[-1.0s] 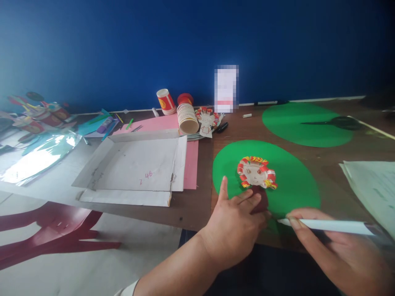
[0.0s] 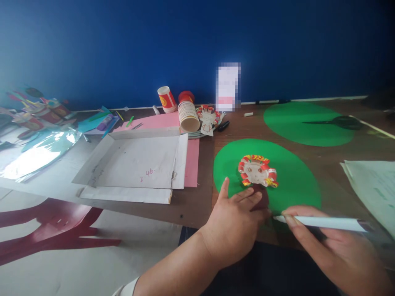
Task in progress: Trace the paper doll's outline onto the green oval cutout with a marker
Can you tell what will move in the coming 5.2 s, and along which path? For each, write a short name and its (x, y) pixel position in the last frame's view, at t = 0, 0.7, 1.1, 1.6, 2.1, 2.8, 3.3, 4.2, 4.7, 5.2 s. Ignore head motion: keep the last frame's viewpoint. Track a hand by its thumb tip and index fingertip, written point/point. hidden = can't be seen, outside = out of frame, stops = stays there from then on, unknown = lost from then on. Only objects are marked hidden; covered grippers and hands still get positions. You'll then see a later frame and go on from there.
white marker: (321, 222) (319, 225) (319, 224) (321, 232) (322, 231) (323, 232) (322, 232) (322, 231) (325, 237) (334, 255)
right hand: (288, 217)/(283, 217) (289, 219)/(283, 218) (289, 221)/(283, 219) (287, 225)/(280, 220) (285, 226)/(280, 225) (285, 228)/(280, 227) (288, 229)/(282, 228) (287, 227)/(285, 231) (289, 229)/(285, 232) (292, 240)/(286, 236)

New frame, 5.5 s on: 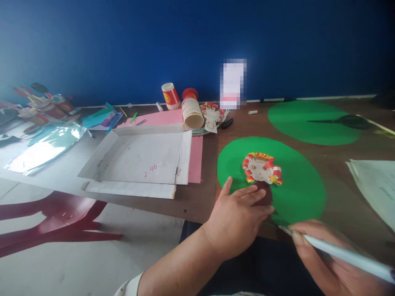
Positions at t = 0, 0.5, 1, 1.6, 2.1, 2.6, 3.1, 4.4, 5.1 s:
white marker: (337, 252) (334, 259) (328, 266) (327, 266) (327, 264) (325, 263) (325, 263) (322, 263) (322, 264)
right hand: (297, 235)/(290, 231) (295, 243)/(290, 234) (291, 245)/(286, 236) (291, 248)/(287, 240) (290, 245)/(285, 236) (289, 243)/(285, 236) (285, 240)/(281, 234) stops

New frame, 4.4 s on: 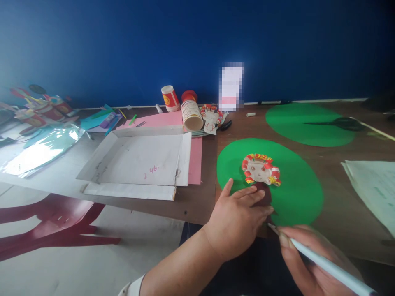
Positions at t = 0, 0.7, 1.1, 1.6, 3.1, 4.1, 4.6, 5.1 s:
white marker: (321, 261) (321, 263) (319, 264) (320, 266) (313, 262) (308, 263) (308, 239) (311, 239)
left hand: (267, 215)/(272, 212) (268, 216)/(272, 212) (268, 215)/(272, 213) (258, 217)/(271, 212) stops
right hand: (283, 239)/(277, 233) (283, 240)/(277, 234) (285, 243)/(277, 235) (280, 242)/(274, 236) (275, 238)/(269, 231) (275, 236)/(269, 231) (276, 223)/(273, 223) (277, 224)/(273, 223)

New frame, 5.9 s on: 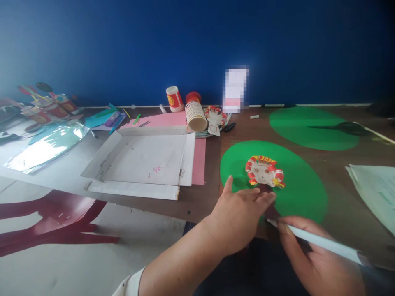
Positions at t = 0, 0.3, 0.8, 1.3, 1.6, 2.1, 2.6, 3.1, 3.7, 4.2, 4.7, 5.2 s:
white marker: (317, 241) (316, 239) (315, 239) (315, 234) (312, 229) (309, 226) (306, 226) (304, 226) (303, 226) (313, 229) (321, 230) (310, 241)
right hand: (285, 226)/(281, 225) (284, 224)/(280, 223) (283, 223)/(278, 221) (281, 219)/(277, 220) (276, 218)/(272, 218) (276, 218)/(274, 222) (274, 218)/(269, 218) (272, 218)/(265, 216) (270, 217)/(263, 212) (280, 217)/(273, 216) (282, 213)/(276, 211) (281, 225)/(277, 215)

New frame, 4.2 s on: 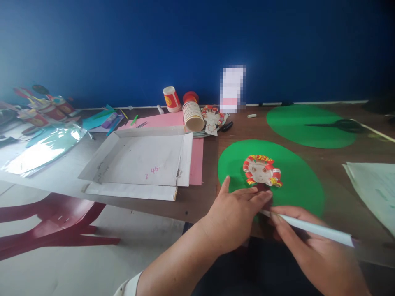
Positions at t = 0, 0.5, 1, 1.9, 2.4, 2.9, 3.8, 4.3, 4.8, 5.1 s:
white marker: (310, 228) (317, 228) (307, 239) (307, 238) (325, 240) (312, 229) (293, 211) (293, 211) (295, 210) (297, 210)
left hand: (250, 211)/(269, 194) (246, 211)/(269, 194) (242, 213)/(269, 195) (260, 226)/(258, 214) (257, 227)/(255, 215) (255, 225)/(254, 216) (256, 227)/(254, 223) (258, 225)/(254, 220) (259, 225)/(256, 217) (260, 225)/(256, 215)
right hand: (276, 216)/(270, 215) (278, 212)/(273, 210) (278, 223)/(274, 214) (278, 224)/(273, 213) (288, 222)/(280, 213) unknown

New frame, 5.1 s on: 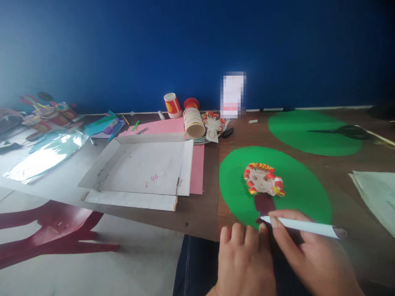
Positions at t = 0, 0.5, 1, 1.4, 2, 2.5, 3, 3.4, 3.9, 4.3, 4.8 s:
white marker: (303, 226) (304, 226) (305, 226) (306, 225) (305, 221) (303, 220) (304, 220) (304, 220) (304, 218) (301, 214) (300, 214)
left hand: (264, 238)/(259, 227) (261, 238)/(259, 226) (261, 238)/(258, 226) (264, 236)/(261, 226) (261, 240)/(258, 226) (261, 237)/(261, 227) (262, 238)/(263, 226) (273, 236)/(269, 222) (296, 243)/(271, 219) (284, 237)/(269, 217) (287, 236)/(269, 216)
right hand: (278, 217)/(271, 220) (277, 216)/(273, 218) (278, 216)/(273, 218) (275, 215)/(271, 216) (274, 213)/(271, 215) (274, 213)/(271, 213) (275, 211)/(270, 212) (277, 212)/(272, 214) (275, 211)/(270, 214) (275, 210)/(268, 213) (271, 209)/(266, 212)

